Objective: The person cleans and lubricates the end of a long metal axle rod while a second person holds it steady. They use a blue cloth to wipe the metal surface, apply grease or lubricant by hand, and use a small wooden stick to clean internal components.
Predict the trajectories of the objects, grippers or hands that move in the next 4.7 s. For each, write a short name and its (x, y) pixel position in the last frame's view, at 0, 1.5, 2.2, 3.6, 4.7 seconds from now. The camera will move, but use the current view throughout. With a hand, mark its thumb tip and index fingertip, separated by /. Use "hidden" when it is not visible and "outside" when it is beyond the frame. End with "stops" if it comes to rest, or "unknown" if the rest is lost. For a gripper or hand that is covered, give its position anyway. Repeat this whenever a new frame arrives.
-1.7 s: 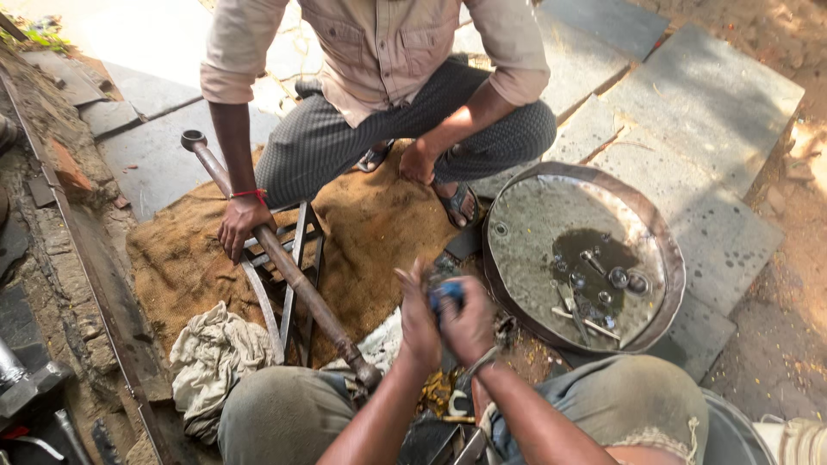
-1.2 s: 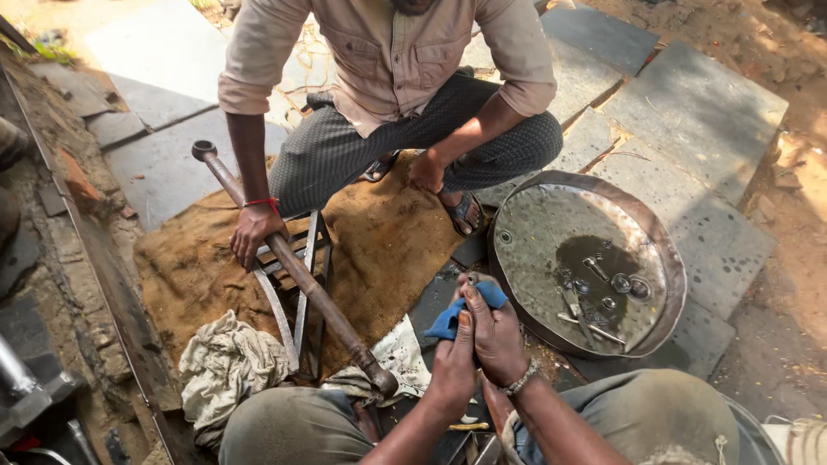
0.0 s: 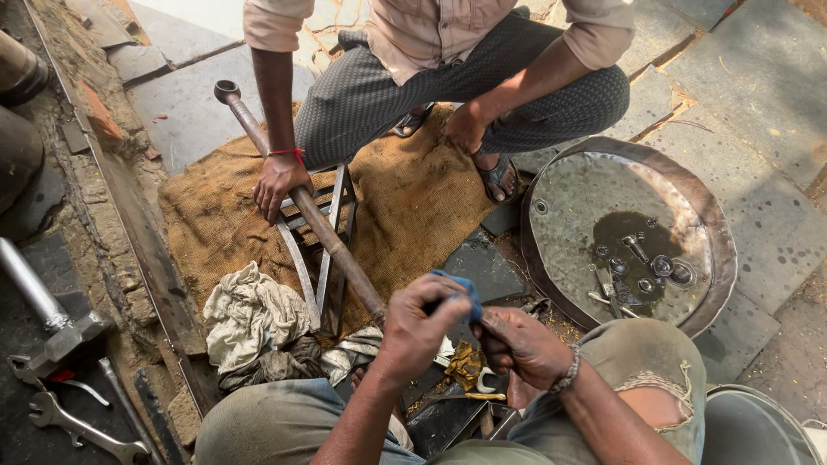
blue cloth: (460, 294) (477, 357) (484, 335) (463, 348) (448, 329)
short steel ball stud: (488, 329) (483, 338) hidden (477, 336) (471, 318)
left hand: (465, 299)/(469, 300) (475, 321)/(482, 332) (492, 342)/(475, 327) (461, 313)/(471, 320) (460, 314)/(455, 306)
right hand: (485, 313)/(484, 335) (494, 327)/(495, 325) (490, 319)/(501, 319) (490, 331)/(491, 329) (477, 323)/(481, 323)

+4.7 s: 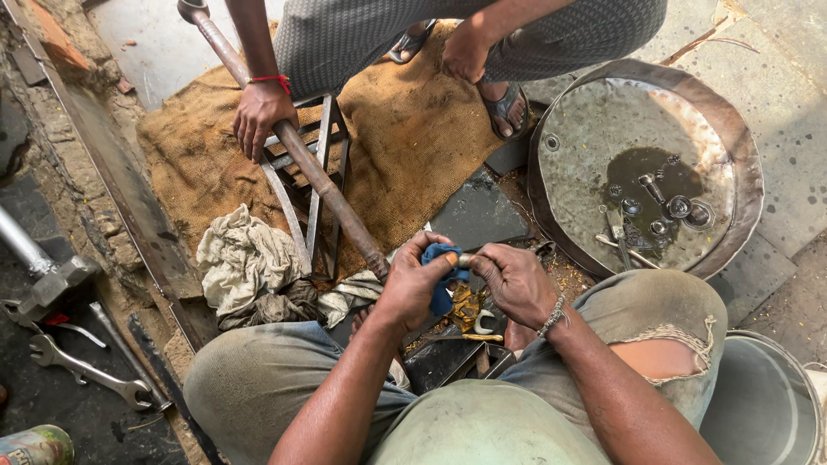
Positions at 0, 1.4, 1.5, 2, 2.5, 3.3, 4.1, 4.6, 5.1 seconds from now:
blue cloth: (442, 271) (456, 247) (457, 261) (418, 241) (459, 265) (466, 256) (463, 271) (443, 280) (454, 295)
short steel ball stud: (467, 261) (451, 239) (469, 243) (467, 253) (472, 286) (466, 272) (477, 298) (474, 304) (472, 310)
left hand: (455, 256)/(450, 248) (467, 251)/(463, 232) (469, 266)/(465, 243) (395, 219)/(414, 210) (452, 252)/(454, 244) (462, 247)/(463, 246) (474, 264)/(456, 274) (453, 247)/(457, 241) (467, 268)/(473, 262)
right hand: (472, 265)/(476, 266) (475, 248)/(463, 222) (484, 245)/(484, 212) (488, 258)/(482, 246) (471, 267)/(469, 292) (466, 275)/(475, 282) (463, 311)/(476, 317) (468, 282)/(467, 310) (451, 324)/(459, 331)

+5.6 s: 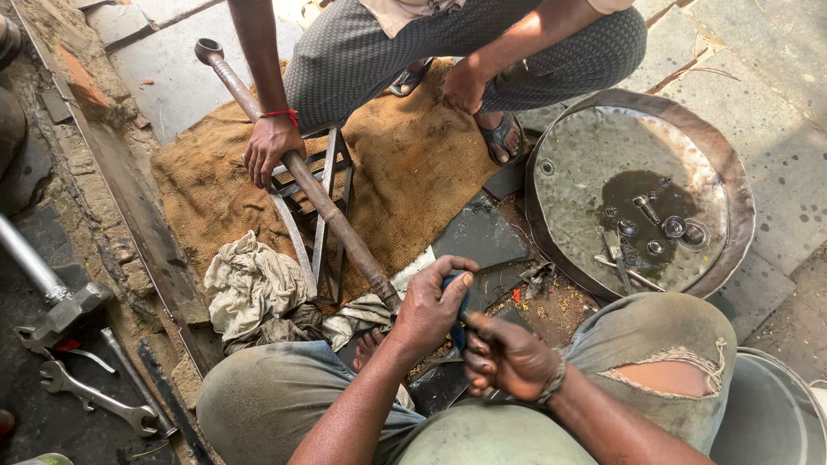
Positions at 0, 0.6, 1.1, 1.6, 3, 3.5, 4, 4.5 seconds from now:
blue cloth: (456, 310) (445, 297) (454, 306) (460, 293) (456, 286) (425, 266) (416, 267) (427, 268)
short steel ball stud: (472, 317) (466, 302) (478, 312) (477, 326) (475, 300) (449, 275) (430, 255) (441, 255)
left hand: (465, 275)/(469, 271) (447, 263)/(452, 261) (465, 271)/(470, 269) (468, 281)/(473, 274) (445, 266)/(447, 282) (409, 253)/(423, 263) (398, 250)/(406, 264) (413, 251)/(416, 264)
right hand: (472, 336)/(474, 350) (464, 332)/(472, 277) (490, 290)/(484, 284) (463, 332)/(479, 338) (460, 321)/(483, 253) (416, 311)/(407, 254) (458, 277)/(470, 222) (448, 284)/(453, 225)

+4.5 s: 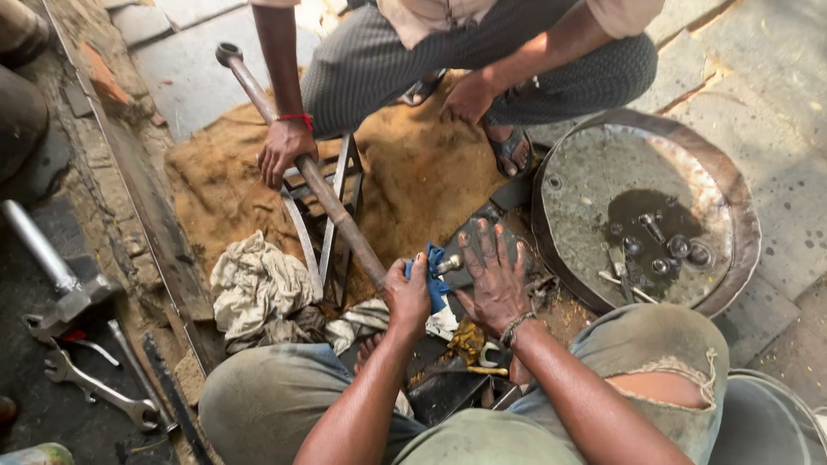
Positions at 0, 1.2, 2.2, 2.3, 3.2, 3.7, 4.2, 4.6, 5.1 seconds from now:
blue cloth: (434, 276) (446, 285) (443, 280) (439, 284) (456, 300) (466, 298) (473, 309) (443, 299) (449, 298)
short steel ball stud: (448, 265) (456, 280) (463, 274) (458, 279) (473, 303) (466, 299) (458, 296) (452, 294) (464, 299)
left hand: (421, 259)/(423, 273) (434, 259)/(443, 271) (436, 259)/(444, 269) (433, 259)/(443, 269) (450, 274)/(459, 286) (470, 281)/(464, 275) (466, 289)/(459, 301) (430, 262)/(435, 275) (442, 271)/(445, 282)
right hand: (455, 293)/(462, 234) (461, 294)/(454, 245) (492, 242)/(491, 229) (455, 294)/(457, 263) (471, 314)/(477, 310) (486, 298)/(480, 305) (468, 323)/(465, 322) (451, 280)/(470, 226) (465, 272)/(487, 216)

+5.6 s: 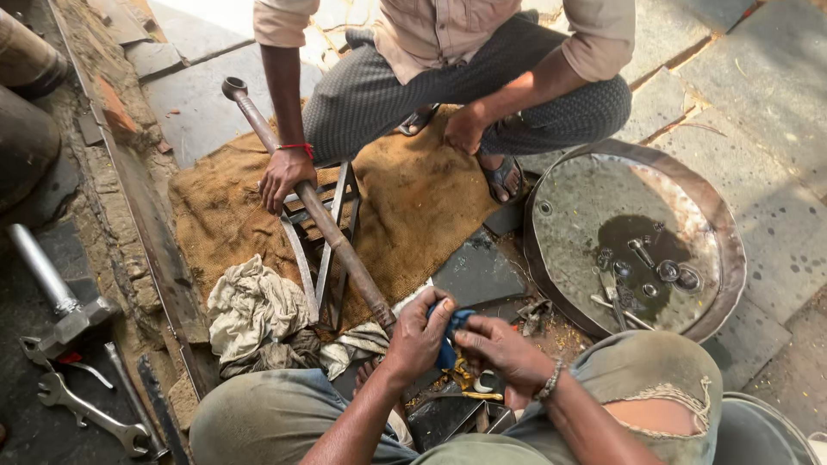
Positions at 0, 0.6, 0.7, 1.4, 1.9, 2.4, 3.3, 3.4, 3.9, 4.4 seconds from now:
blue cloth: (451, 332) (455, 331) (452, 345) (437, 334) (435, 336) (436, 336) (457, 329) (456, 332) (472, 337) (458, 336)
short steel ball stud: (462, 330) (469, 341) (466, 348) (481, 313) (484, 315) (482, 316) (492, 330) (485, 334) (484, 339) (483, 344)
left hand: (450, 302)/(451, 308) (453, 303)/(452, 312) (452, 302)/(450, 306) (453, 312)/(460, 295) (461, 323)/(463, 304) (461, 324)/(463, 305) (451, 304)/(455, 287) (463, 313)/(463, 302) (474, 309)/(468, 322) (466, 305)/(461, 318)
right hand: (456, 335)/(455, 348) (455, 358)/(460, 353) (458, 358)/(456, 358) (483, 332)/(482, 314) (484, 333)/(483, 310) (482, 333)/(482, 312) (498, 310)/(501, 343) (490, 312)/(498, 347) (502, 351)/(491, 343) (479, 348)/(479, 359)

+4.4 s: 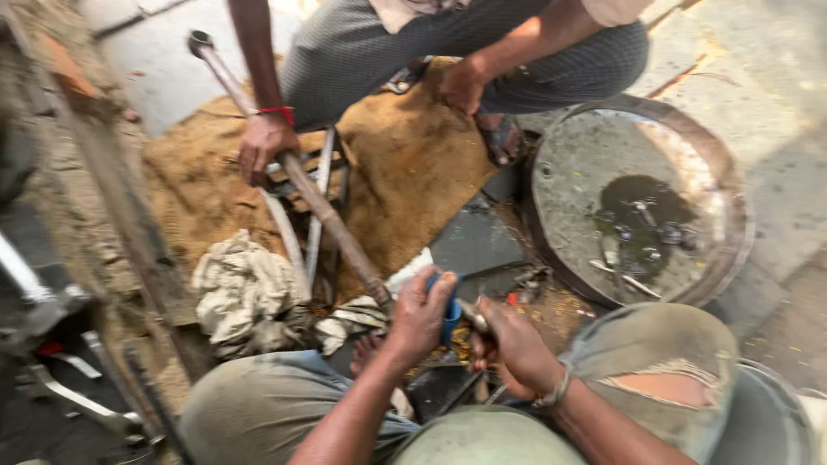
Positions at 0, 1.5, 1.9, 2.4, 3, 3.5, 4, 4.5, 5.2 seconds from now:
blue cloth: (447, 310) (462, 317) (472, 312) (441, 295) (363, 327) (326, 349) (379, 312) (456, 284) (423, 341)
short steel ball stud: (473, 316) (491, 321) (499, 324) (642, 275) (620, 301) (653, 257) stops
left hand: (456, 278)/(450, 291) (473, 284)/(461, 301) (484, 286)/(473, 302) (430, 256)/(438, 262) (346, 297)/(354, 297) (307, 314)/(316, 319) (345, 287)/(366, 276) (347, 309)/(384, 292) (341, 286)/(352, 287)
right hand: (469, 322)/(469, 331) (476, 326)/(482, 315) (487, 331)/(486, 323) (637, 284)/(642, 264) (628, 298)/(623, 296) (667, 290)/(666, 288) outside (460, 293)/(447, 275) (425, 336)/(429, 333)

